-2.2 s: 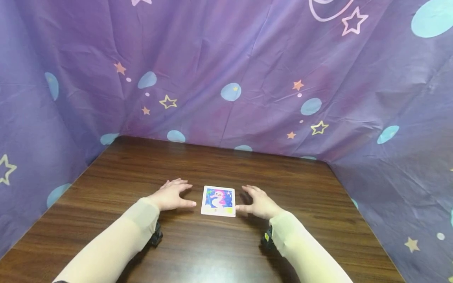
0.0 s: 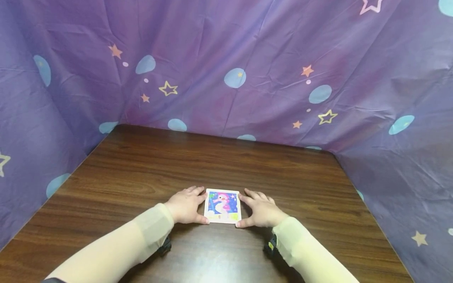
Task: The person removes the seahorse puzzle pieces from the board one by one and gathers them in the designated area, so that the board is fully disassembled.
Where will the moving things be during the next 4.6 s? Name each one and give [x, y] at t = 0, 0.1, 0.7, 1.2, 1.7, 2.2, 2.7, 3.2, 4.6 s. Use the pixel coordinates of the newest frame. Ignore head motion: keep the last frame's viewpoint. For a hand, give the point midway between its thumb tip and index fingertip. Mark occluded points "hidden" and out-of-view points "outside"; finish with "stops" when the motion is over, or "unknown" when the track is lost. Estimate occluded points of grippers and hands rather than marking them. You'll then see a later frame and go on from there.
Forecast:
left hand: [215, 205] [215, 206] [218, 213] [218, 217] [222, 223] unknown

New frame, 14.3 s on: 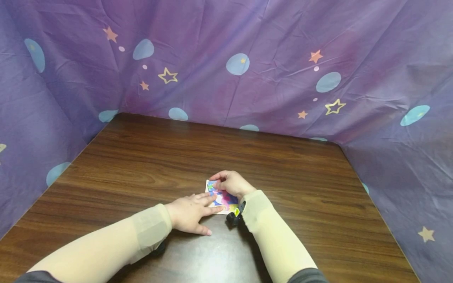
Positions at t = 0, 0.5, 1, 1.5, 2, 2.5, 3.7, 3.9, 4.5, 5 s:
blue and green corner puzzle piece: [212, 186] [212, 185] [213, 185] [219, 177] [241, 172] [260, 171] stops
right hand: [219, 183] [220, 183] [221, 183] [227, 175] [249, 170] [267, 168] [247, 167] [233, 174] [226, 188] [227, 187]

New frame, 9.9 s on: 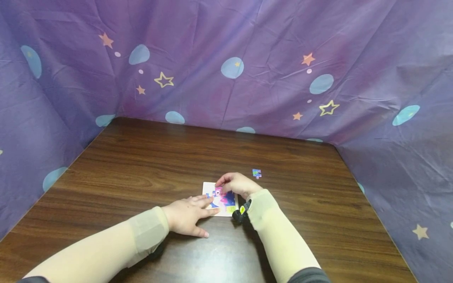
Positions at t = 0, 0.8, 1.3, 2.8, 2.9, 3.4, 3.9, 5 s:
pink seahorse head puzzle piece: [219, 190] [222, 188] [219, 188] [233, 177] [238, 175] [261, 172] [269, 176] [271, 177]
right hand: [225, 189] [224, 189] [224, 187] [241, 173] [245, 172] [268, 169] [275, 173] [274, 167]

